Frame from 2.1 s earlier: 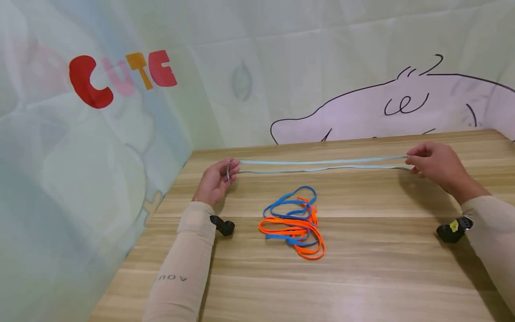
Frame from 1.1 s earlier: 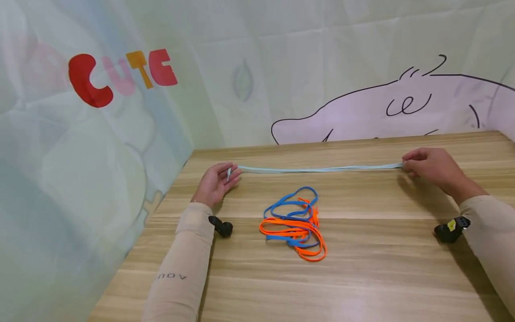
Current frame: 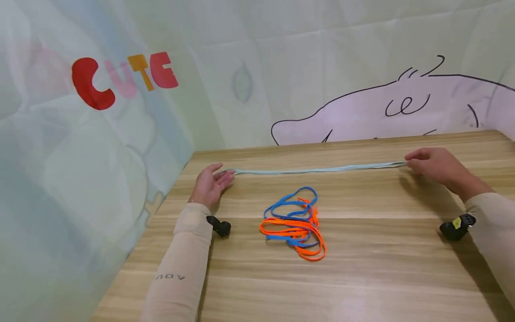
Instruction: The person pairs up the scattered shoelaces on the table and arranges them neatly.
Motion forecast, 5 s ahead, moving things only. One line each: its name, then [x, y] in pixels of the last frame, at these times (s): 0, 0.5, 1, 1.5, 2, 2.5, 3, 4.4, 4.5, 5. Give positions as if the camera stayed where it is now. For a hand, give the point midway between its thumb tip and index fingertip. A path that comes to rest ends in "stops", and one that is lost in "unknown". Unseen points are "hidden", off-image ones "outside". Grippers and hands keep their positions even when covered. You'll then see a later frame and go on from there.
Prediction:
blue shoelace: [291, 201] [291, 201] [291, 201] [291, 201] [291, 201] [291, 201] [291, 201] [320, 216] [321, 216] [324, 220]
blue shoelace: [291, 241] [291, 241] [291, 241] [291, 241] [291, 241] [291, 241] [291, 241] [299, 252] stops
bundle of orange shoelaces: [298, 230] [298, 230] [298, 230] [298, 230] [298, 230] [298, 230] [298, 230] [310, 243] stops
left hand: [212, 163] [212, 163] [220, 167] [238, 169] [256, 177] [267, 184] [278, 192] [304, 217] stops
right hand: [393, 161] [389, 163] [381, 164] [367, 169] [350, 173] [339, 179] [328, 187] [316, 197] stops

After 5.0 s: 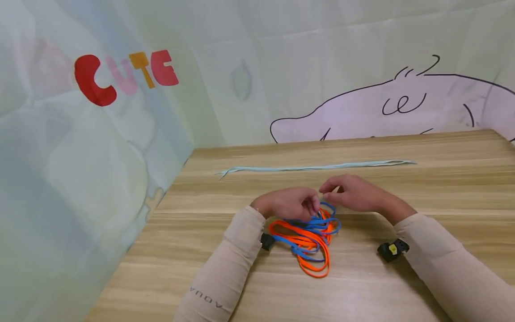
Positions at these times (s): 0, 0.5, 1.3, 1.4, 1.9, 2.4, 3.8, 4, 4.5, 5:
blue shoelace: [321, 216] [317, 208] [318, 192] [317, 191] [320, 187] [318, 181] [310, 168] [310, 166] [309, 162] [307, 158]
blue shoelace: [297, 250] [293, 225] stops
left hand: [302, 214] [308, 200] [305, 191] [304, 192] [300, 192] [294, 187] [277, 171] [277, 170] [273, 165] [266, 161]
right hand: [311, 194] [312, 198] [311, 200] [312, 198] [320, 189] [323, 183] [329, 179] [330, 178] [332, 174] [335, 171]

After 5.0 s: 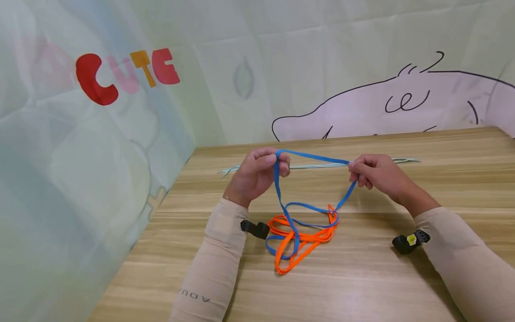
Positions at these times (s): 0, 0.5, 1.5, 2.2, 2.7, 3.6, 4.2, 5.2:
left hand: [269, 160] [262, 154] [247, 147] [246, 145] [241, 145] [234, 147] [232, 148] [234, 153]
right hand: [338, 169] [339, 168] [341, 167] [342, 167] [342, 167] [347, 164] [355, 165] [372, 161]

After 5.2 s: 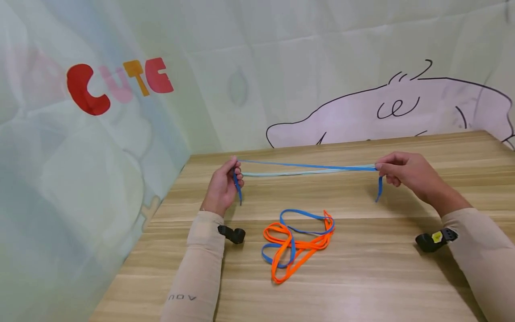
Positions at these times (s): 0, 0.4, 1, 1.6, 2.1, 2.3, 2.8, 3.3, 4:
blue shoelace: [308, 165] [309, 165] [311, 164] [313, 169] [318, 177] [317, 179] [318, 181] [318, 186] [318, 187]
left hand: [228, 161] [225, 162] [226, 164] [228, 168] [229, 174] [229, 175] [226, 178] [224, 181] [223, 184]
right hand: [365, 167] [371, 165] [377, 162] [382, 168] [387, 173] [387, 175] [392, 177] [392, 180] [396, 180]

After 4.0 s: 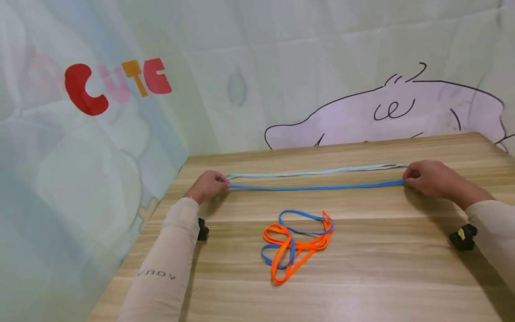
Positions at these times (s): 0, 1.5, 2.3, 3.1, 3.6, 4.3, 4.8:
left hand: [221, 185] [220, 177] [244, 180] [271, 192] [280, 196] [292, 202] [287, 203]
right hand: [393, 181] [378, 180] [349, 193] [327, 207] [319, 213] [314, 217] [314, 225]

